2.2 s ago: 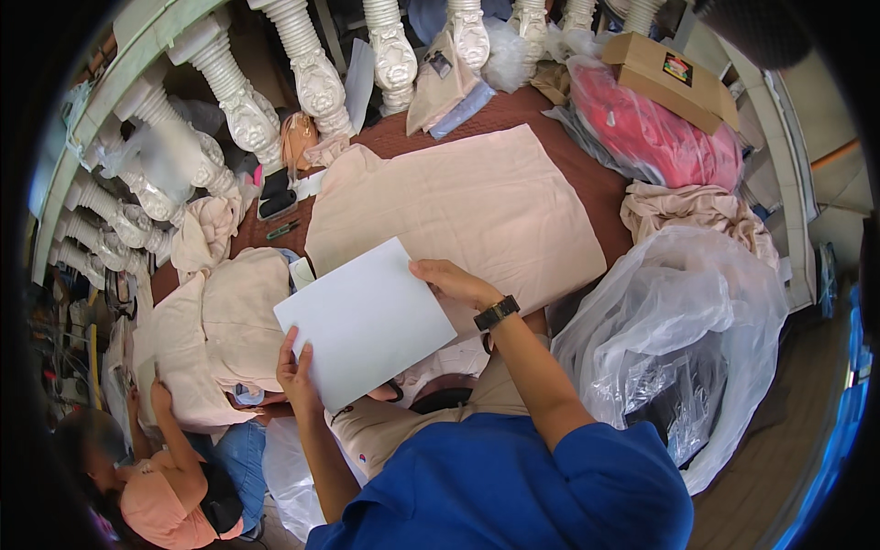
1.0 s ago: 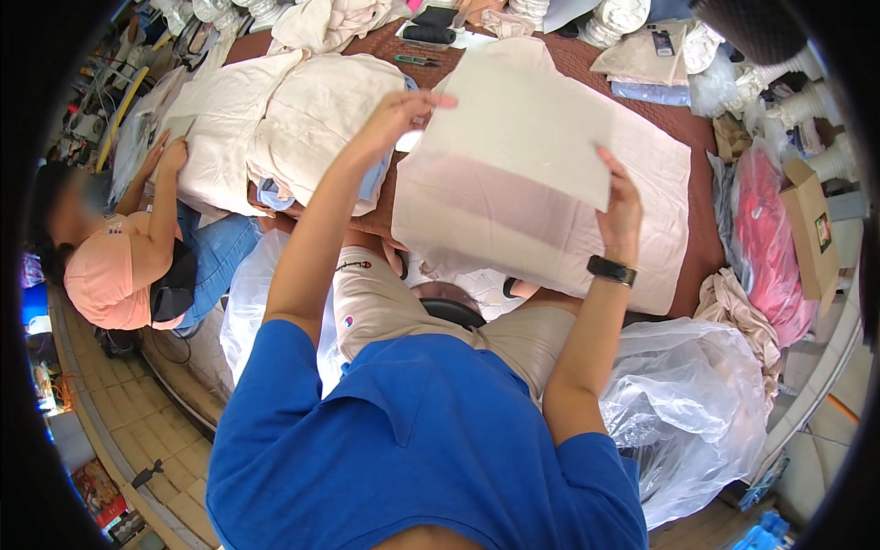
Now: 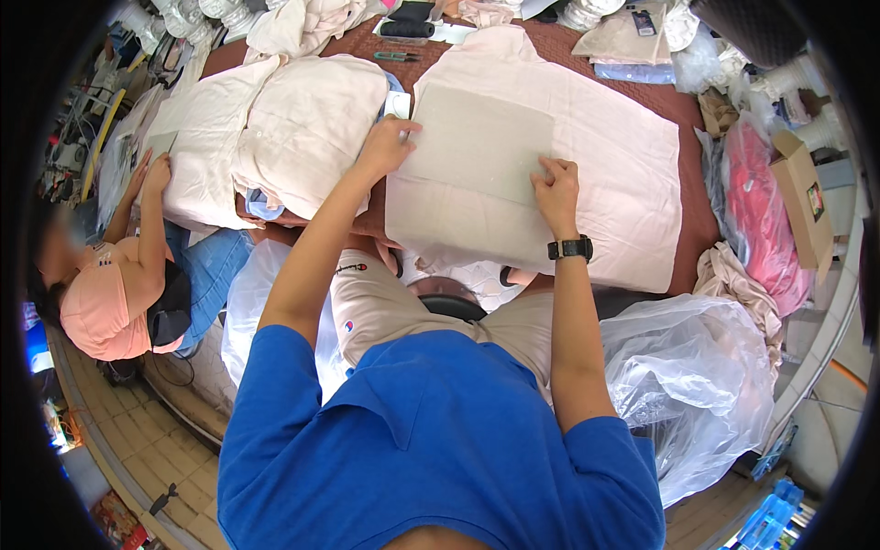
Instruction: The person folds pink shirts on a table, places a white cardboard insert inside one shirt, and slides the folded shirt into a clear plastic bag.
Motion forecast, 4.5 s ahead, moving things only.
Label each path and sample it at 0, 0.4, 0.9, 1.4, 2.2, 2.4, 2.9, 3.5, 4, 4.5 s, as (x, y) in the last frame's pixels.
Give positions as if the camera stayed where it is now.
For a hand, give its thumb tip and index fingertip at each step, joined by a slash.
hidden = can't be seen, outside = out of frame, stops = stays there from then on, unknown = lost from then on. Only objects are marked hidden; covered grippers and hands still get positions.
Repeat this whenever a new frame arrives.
pale pink shirt: (561, 148) (561, 148) (561, 148) (561, 148) (555, 175) (556, 173) (554, 172) (531, 151) (560, 151) (563, 155)
left hand: (411, 146)/(419, 129) (412, 152)/(421, 132) (414, 156)/(420, 131) (442, 162)/(453, 136) (453, 186)/(466, 153) (453, 187)/(465, 151) (452, 179)/(465, 149) (452, 106)/(459, 129) (453, 141)/(435, 129) (446, 136)/(434, 124)
right hand: (536, 176)/(543, 158) (534, 177)/(543, 159) (532, 178)/(541, 160) (530, 179)/(540, 161) (434, 271)/(460, 249) (430, 274)/(454, 248) (439, 268)/(452, 254) (522, 115)/(499, 119) (603, 271)/(619, 266) (640, 277)/(644, 271)

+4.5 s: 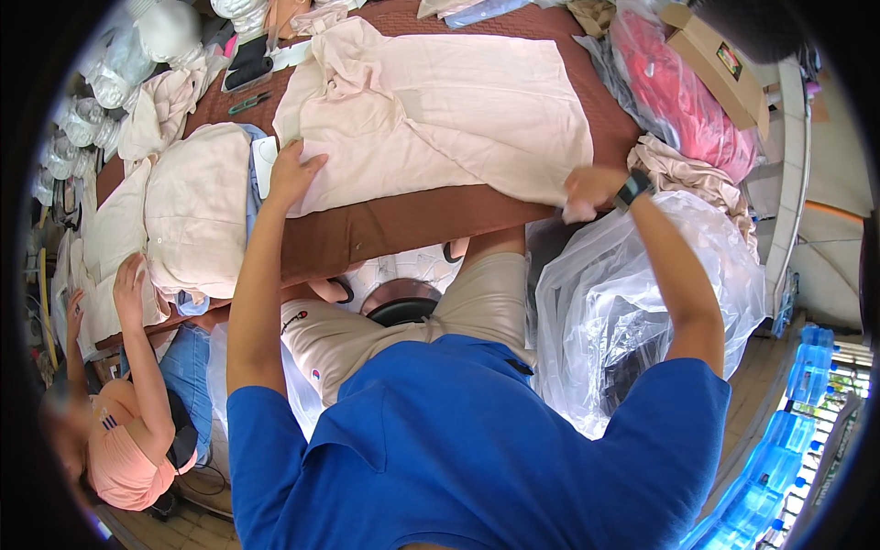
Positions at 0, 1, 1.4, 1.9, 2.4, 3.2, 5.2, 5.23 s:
pale pink shirt: (443, 121) (448, 117) (432, 115) (410, 119) (412, 106) (429, 113) (440, 135) (443, 136)
left hand: (325, 155)/(311, 148) (327, 154)/(312, 139) (318, 141)/(308, 138) (314, 142)/(307, 127) (321, 144)/(322, 130) (310, 148)/(317, 129) (321, 154)/(307, 132) (321, 153)/(308, 132)
right hand: (574, 205)/(576, 197) (596, 141)/(605, 145) (559, 122)/(562, 113) (335, 66)/(360, 37) outside (538, 150)/(528, 140) (575, 73)/(567, 63) (581, 75)/(572, 64)

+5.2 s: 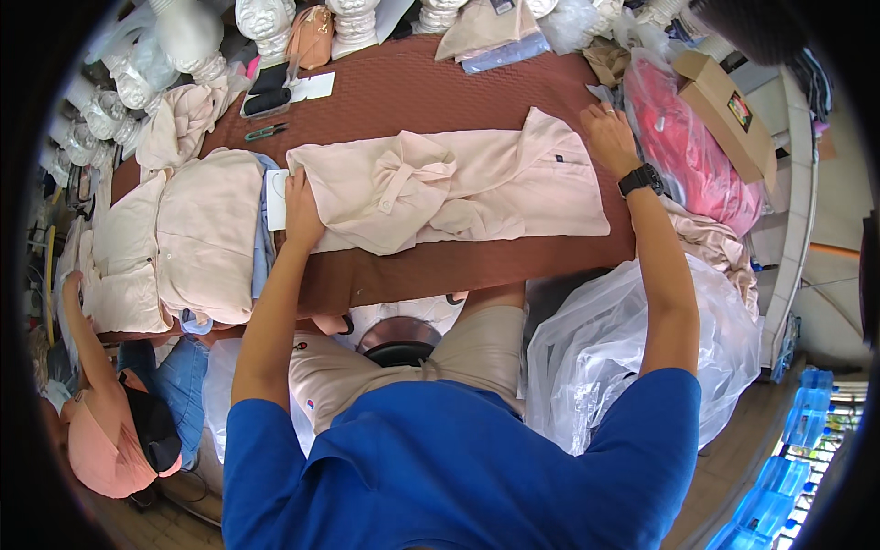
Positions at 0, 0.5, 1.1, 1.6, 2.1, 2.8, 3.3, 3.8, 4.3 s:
left hand: (330, 192)/(318, 168) (330, 192)/(318, 169) (333, 190)/(320, 166) (330, 190)/(318, 167) (334, 192)/(318, 168) (332, 192)/(320, 167) (305, 159)/(304, 145) (307, 147)/(306, 141) (339, 166)/(344, 157)
right hand: (592, 128)/(583, 117) (555, 124)/(547, 115) (596, 198)/(589, 180) (593, 156)/(600, 152) (601, 165)/(610, 167) (581, 170)/(583, 156) (325, 235)/(322, 208) (467, 146)/(463, 131) (460, 128)/(461, 120)

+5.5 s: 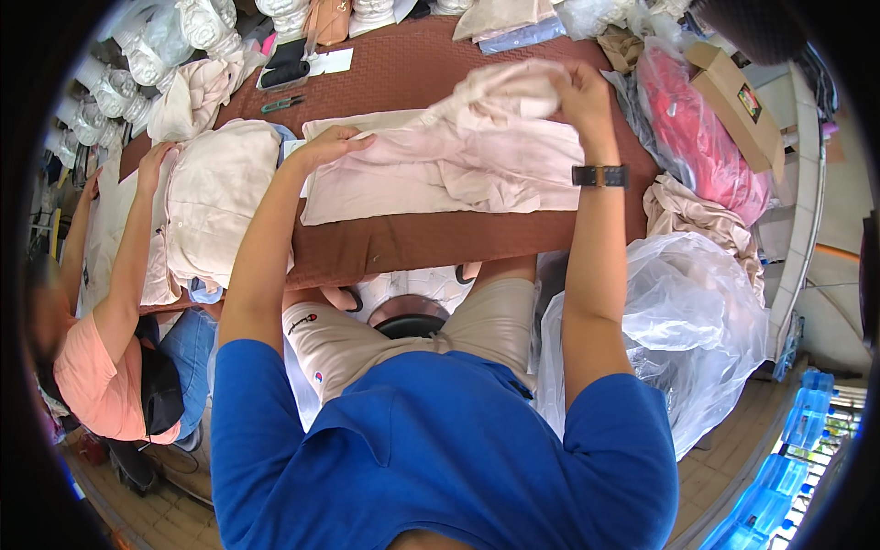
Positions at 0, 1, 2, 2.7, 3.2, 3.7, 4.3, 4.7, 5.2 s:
pale pink shirt: (447, 158) (468, 161) (468, 166) (460, 165) (461, 164) (444, 162) (441, 162) (437, 161) (403, 158)
left hand: (374, 145)/(368, 147) (454, 142)/(461, 110) (524, 177)/(544, 153) (544, 178)/(545, 143) (542, 181)/(542, 150) (531, 158)/(528, 134) (558, 211)/(574, 193) (565, 196)/(572, 188) (482, 149)/(460, 162)
right hand: (551, 76)/(553, 74) (539, 192)/(550, 188) (589, 178)/(608, 185) (593, 168)/(612, 176) (593, 154)/(599, 145) (562, 148)/(561, 142) (546, 136)/(559, 126) (549, 128)/(553, 121) (455, 67)/(455, 68)

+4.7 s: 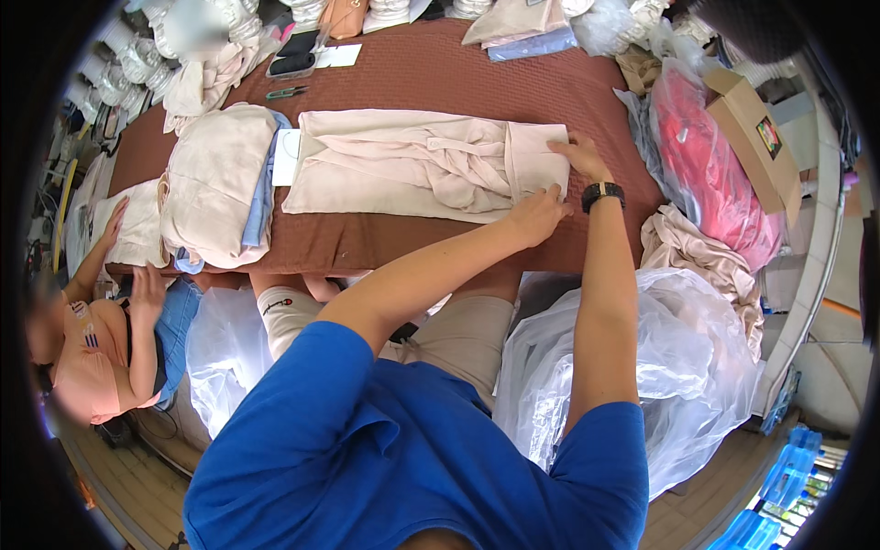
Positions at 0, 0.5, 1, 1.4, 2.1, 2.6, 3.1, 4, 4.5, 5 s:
pale pink shirt: (429, 165) (380, 159) (368, 163) (357, 164) (344, 152) (348, 162) (339, 160) (389, 170) (401, 167) (399, 170)
left hand: (555, 216)/(565, 208) (462, 156)/(437, 166) (338, 175)/(321, 170) (322, 184)/(313, 183) (316, 174)/(318, 167) (305, 199)/(292, 198) (295, 188)/(285, 190) (330, 229)/(340, 223) (406, 149)/(408, 121) (376, 126)/(377, 106)
right hand: (549, 143)/(556, 137) (451, 70)/(452, 72) (347, 114)/(357, 112) (326, 121)/(334, 115) (329, 93)/(339, 91) (322, 120)/(327, 106) (312, 104)/(322, 97) (449, 237)/(448, 224) (445, 142)/(464, 127) (436, 128)/(448, 114)

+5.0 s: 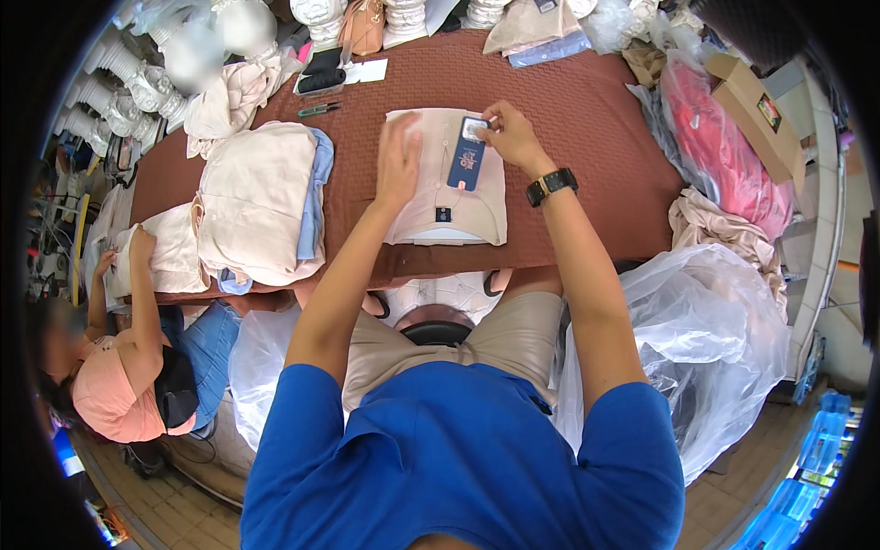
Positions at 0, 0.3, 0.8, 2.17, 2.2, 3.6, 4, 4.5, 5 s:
green thread snips: (319, 110) (319, 110) (332, 119) (465, 110) (465, 110) (462, 124) (461, 124) (460, 124) (487, 115)
left hand: (421, 135)/(419, 117) (409, 135)/(407, 125) (326, 125)/(320, 112) (452, 91)/(449, 98) (453, 91)/(449, 98) (438, 122)/(435, 122) (437, 124)/(436, 123) (440, 122)/(438, 124) (441, 131)/(448, 126)
right hand: (475, 135)/(484, 120) (454, 120)/(459, 106) (383, 157)/(383, 145) (461, 115)/(465, 110) (460, 115)/(463, 110) (459, 128)/(460, 126) (459, 129)/(457, 125) (457, 129)/(456, 123) (479, 116)/(486, 111)

